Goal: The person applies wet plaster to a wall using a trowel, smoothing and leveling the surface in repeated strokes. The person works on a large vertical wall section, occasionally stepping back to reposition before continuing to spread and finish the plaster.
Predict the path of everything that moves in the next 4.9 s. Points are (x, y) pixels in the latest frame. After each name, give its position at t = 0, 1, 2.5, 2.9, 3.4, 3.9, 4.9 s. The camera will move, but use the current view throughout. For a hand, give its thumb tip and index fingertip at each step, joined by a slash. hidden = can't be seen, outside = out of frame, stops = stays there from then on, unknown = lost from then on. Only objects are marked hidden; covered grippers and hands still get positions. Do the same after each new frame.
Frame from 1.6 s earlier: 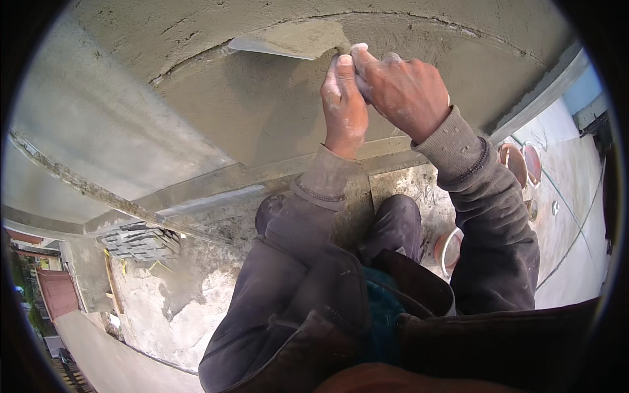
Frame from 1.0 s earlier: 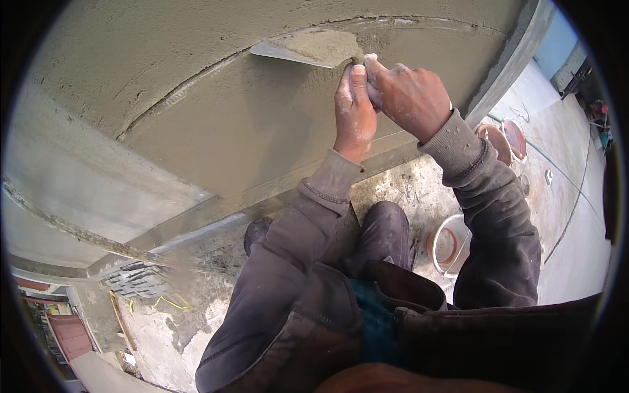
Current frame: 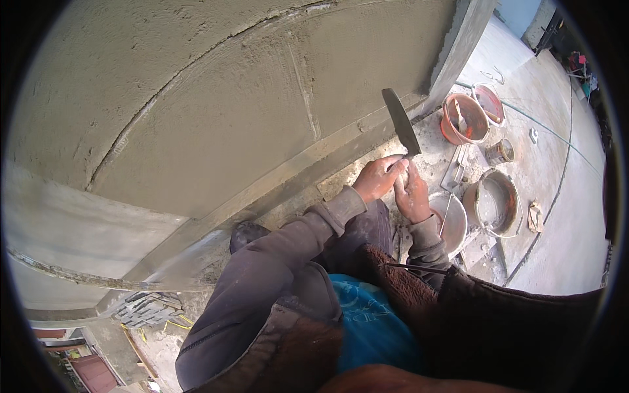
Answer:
steel trowel with wooden handle: (404, 128) (203, 183) (124, 188) (124, 179) (125, 175) (123, 163) (119, 187)
left hand: (404, 163)/(401, 159) (229, 182)/(236, 159) (129, 181)/(149, 157) (130, 171)/(154, 155) (130, 163)/(155, 147) (127, 153)/(156, 145) (123, 186)/(146, 161)
right hand: (395, 176)/(402, 160) (259, 206)/(246, 187) (172, 184)/(150, 169) (170, 172)/(150, 158) (167, 167)/(151, 151) (166, 159)/(145, 142) (167, 184)/(151, 173)

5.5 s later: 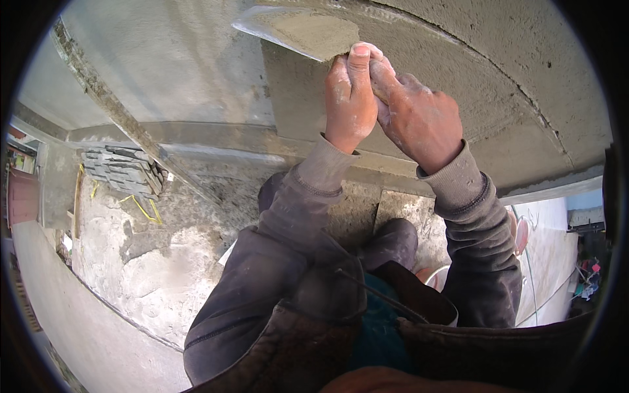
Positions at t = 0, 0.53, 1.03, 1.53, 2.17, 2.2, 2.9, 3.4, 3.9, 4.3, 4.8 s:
steel trowel with wooden handle: (314, 34) (373, 52) (410, 68) (446, 84) (505, 153) (503, 159) (432, 92) (408, 82) (435, 148) (497, 132) (501, 130)
left hand: (354, 45)/(385, 67) (413, 69)/(427, 93) (451, 91)/(457, 112) (484, 113)/(485, 132) (508, 192)/(494, 180) (502, 202)/(489, 184) (307, 151)/(308, 148) (286, 156)/(288, 158) (361, 188)/(352, 166) (440, 189)/(428, 138) (444, 179)/(439, 127)
right hand: (374, 97)/(378, 76) (414, 115)/(423, 98) (442, 136)/(452, 110) (467, 152)/(478, 133) (479, 201)/(489, 189) (473, 206)/(482, 195) (404, 134)/(400, 139) (385, 129)/(386, 135) (430, 194)/(418, 184) (480, 151)/(462, 144) (484, 144)/(468, 137)

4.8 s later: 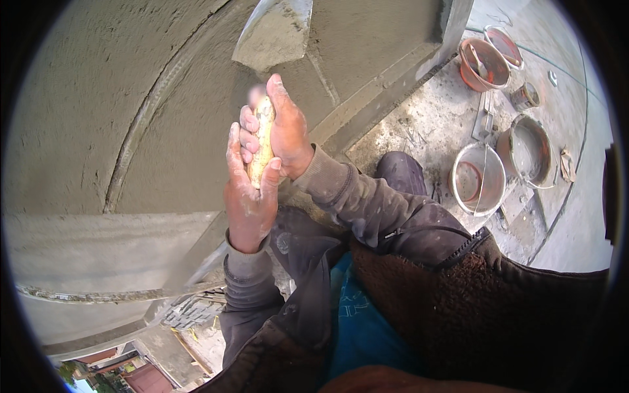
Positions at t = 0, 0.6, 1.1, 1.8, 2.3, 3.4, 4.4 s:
steel trowel with wooden handle: (272, 43) (251, 51) (202, 93) (148, 183) (183, 170) (252, 199) (185, 205)
left hand: (274, 159)/(233, 130) (247, 174)/(205, 145) (211, 213)/(178, 187) (172, 276)/(153, 260) (208, 273)/(176, 249) (271, 243)/(276, 240) (212, 208)/(222, 182)
right hand: (279, 77)/(254, 102) (261, 85)/(232, 114) (218, 124)/(197, 155) (164, 210)/(158, 235) (200, 201)/(186, 230) (293, 211)/(292, 207) (245, 205)/(217, 193)

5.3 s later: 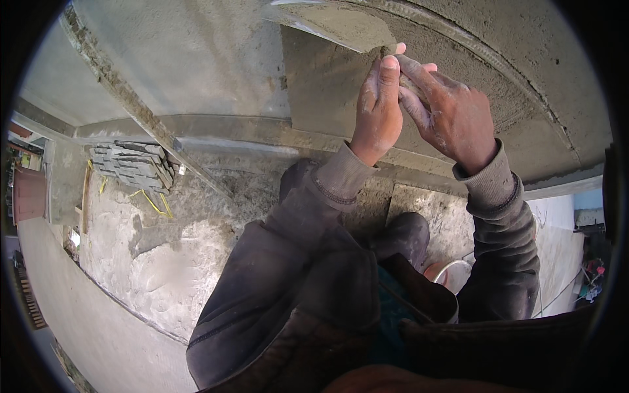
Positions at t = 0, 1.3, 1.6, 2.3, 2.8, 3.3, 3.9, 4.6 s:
steel trowel with wooden handle: (349, 28) (343, 29) (367, 29) (438, 60) (474, 77) (519, 113) (519, 167) (567, 189)
left hand: (383, 56)/(404, 45) (373, 57)/(393, 43) (392, 58)/(411, 48) (461, 92)/(467, 79) (491, 108)/(498, 98) (524, 140)/(522, 126) (525, 200)/(530, 186) (555, 187)/(551, 198)
right hand: (402, 94)/(398, 60) (397, 99)/(395, 60) (412, 101)/(413, 61) (464, 135)/(471, 102) (492, 145)/(502, 120) (520, 165)/(529, 144) (515, 217)/(535, 202) (549, 195)/(545, 188)

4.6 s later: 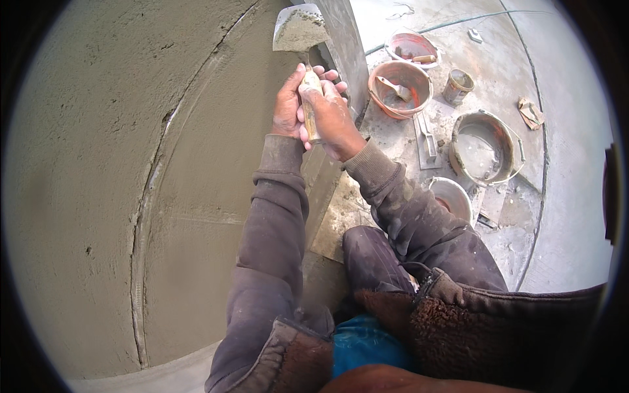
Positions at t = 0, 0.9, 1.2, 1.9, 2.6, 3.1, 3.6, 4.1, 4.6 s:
steel trowel with wooden handle: (300, 34) (287, 20) (285, 20) (279, 22) (252, 53) (222, 101) (192, 164) (178, 212) (173, 226)
left hand: (298, 68)/(322, 71) (279, 47)/(301, 52) (279, 46)/(296, 52) (279, 44)/(297, 52) (258, 80)/(277, 84) (229, 132)/(254, 131) (205, 199)/(229, 194) (195, 250)/(214, 242) (187, 264)/(207, 260)
right hand: (307, 90)/(301, 89) (281, 64)/(283, 64) (278, 65)/(282, 66) (276, 66)/(277, 67) (256, 106)/(262, 107) (233, 163)/(239, 165) (218, 226)/(221, 226) (208, 275)/(217, 254) (208, 288)/(209, 274)

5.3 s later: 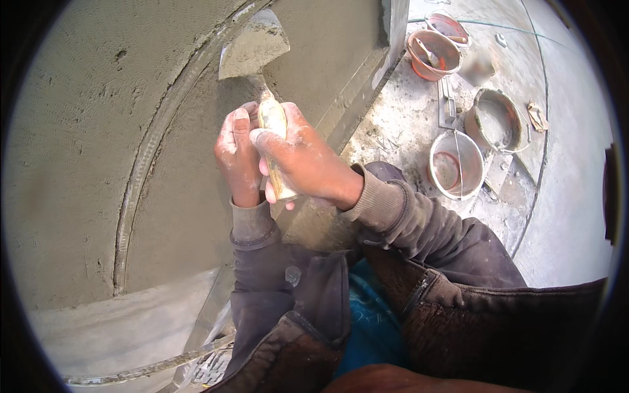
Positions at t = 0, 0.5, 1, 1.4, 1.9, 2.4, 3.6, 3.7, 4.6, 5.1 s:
steel trowel with wooden handle: (254, 52) (282, 33) (282, 42) (331, 97) (345, 151) (325, 169) (134, 242) (125, 243) (108, 266) (109, 219)
left hand: (240, 114)/(256, 108) (268, 102)/(237, 72) (255, 91)/(219, 64) (252, 95)/(228, 66) (139, 285)/(134, 295) (127, 281)/(123, 279) (119, 280)/(122, 269) stops
right hand: (257, 137)/(262, 120) (324, 89)/(321, 92) (311, 112)/(303, 113) (355, 165)/(353, 152) (356, 194)/(365, 190) (347, 204)/(354, 201) (188, 255)/(196, 225) (177, 253)/(185, 222) (116, 276)/(112, 257) (114, 218)/(111, 208)

